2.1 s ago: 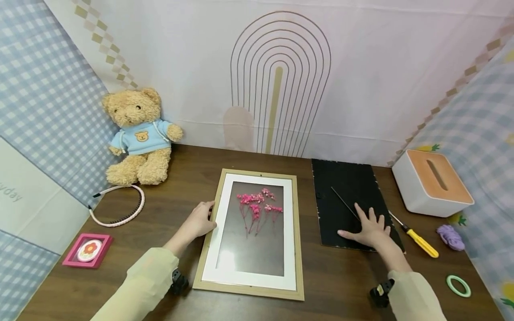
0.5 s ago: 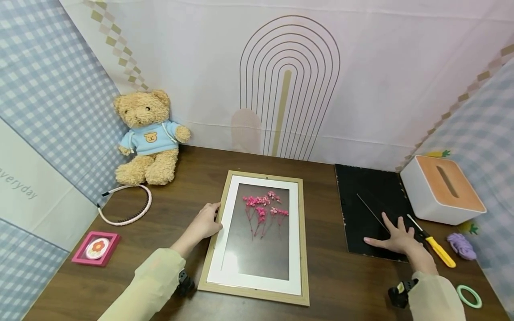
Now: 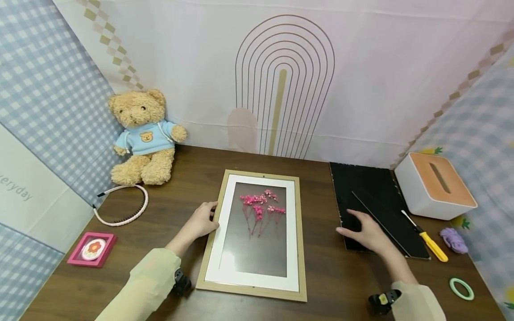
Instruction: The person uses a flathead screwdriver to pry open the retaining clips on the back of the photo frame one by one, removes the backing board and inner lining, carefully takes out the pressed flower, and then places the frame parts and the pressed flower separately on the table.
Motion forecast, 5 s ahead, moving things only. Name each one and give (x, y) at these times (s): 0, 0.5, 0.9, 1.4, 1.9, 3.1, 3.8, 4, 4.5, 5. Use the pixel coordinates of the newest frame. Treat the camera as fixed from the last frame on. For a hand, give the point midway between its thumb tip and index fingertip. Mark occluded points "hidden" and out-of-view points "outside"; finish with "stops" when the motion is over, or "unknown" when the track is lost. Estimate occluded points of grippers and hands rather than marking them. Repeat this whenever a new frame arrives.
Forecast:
small pink pressed flower sprig: (278, 213) (278, 213) (278, 213) (279, 212) (291, 210) (375, 267) stops
right hand: (344, 220) (293, 222) (280, 224) (280, 225) (292, 223) (381, 282) (376, 271) (354, 255) (284, 223) (267, 230)

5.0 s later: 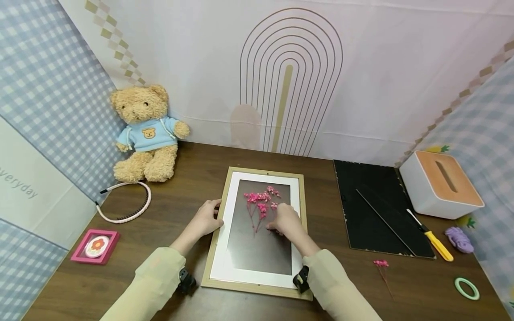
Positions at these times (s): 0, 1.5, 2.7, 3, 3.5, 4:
branching pale pink pressed flower sprig: (272, 200) (336, 201) (406, 269) stops
right hand: (272, 228) (338, 230) (416, 306) (387, 270) (284, 222) (261, 219)

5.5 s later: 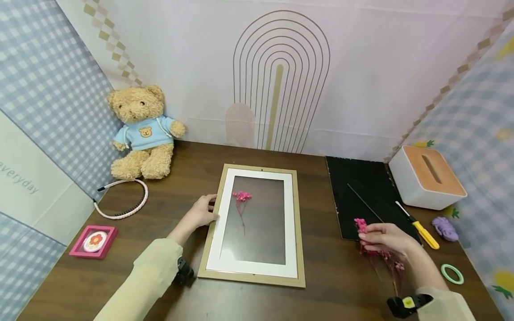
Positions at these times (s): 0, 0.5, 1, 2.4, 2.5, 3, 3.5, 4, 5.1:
dense bright pink pressed flower sprig: (361, 228) (368, 249) (370, 254) (370, 254) (370, 254) (370, 254) (370, 254) hidden hidden
long-stemmed bright pink pressed flower: (242, 201) (242, 201) (242, 201) (235, 200) (237, 200) (261, 200) (335, 215) (360, 249) (361, 251)
right hand: (360, 235) (371, 258) (367, 244) (242, 214) (243, 214) (266, 212) (334, 233) (369, 265) (311, 215)

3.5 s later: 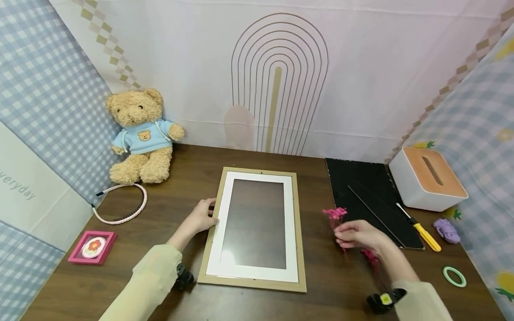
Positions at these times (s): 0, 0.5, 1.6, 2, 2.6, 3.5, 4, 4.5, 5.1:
wooden photo frame with clear pane: (256, 224) (256, 224) (256, 224) (256, 224) (275, 226) (283, 226) stops
white mat board: (256, 224) (256, 224) (256, 224) (256, 224) (275, 226) (278, 225) (278, 226) (278, 225) (264, 217)
long-stemmed bright pink pressed flower: (336, 218) (361, 252) (362, 254) (363, 255) hidden hidden hidden hidden hidden
left hand: (219, 210) (219, 210) (219, 210) (219, 210) (238, 211) (263, 258) (265, 272) (266, 271) (249, 263)
right hand: (335, 235) (371, 268) (312, 218) (299, 212) (316, 214) stops

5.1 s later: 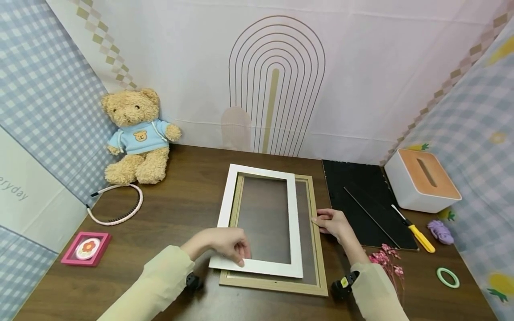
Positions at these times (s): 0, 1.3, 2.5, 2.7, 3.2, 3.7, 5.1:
white mat board: (260, 218) (243, 211) (203, 197) (201, 196) (194, 191) stops
left hand: (246, 265) (210, 205) (173, 195) (170, 195) (162, 191) (160, 187) (225, 204)

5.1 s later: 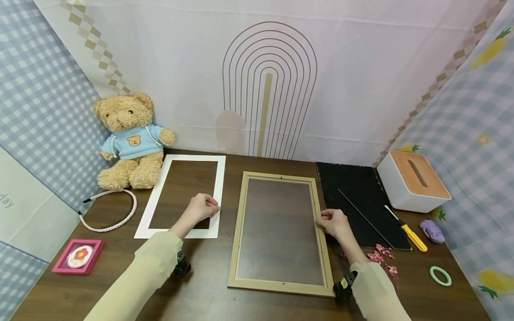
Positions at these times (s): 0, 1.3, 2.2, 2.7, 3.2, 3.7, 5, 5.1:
left hand: (220, 208) (242, 207) (246, 207) (245, 205) (244, 205) (244, 206) (236, 213) (235, 213)
right hand: (320, 219) (319, 217) (311, 212) (247, 251) (233, 270) (235, 272) (262, 269) (261, 267)

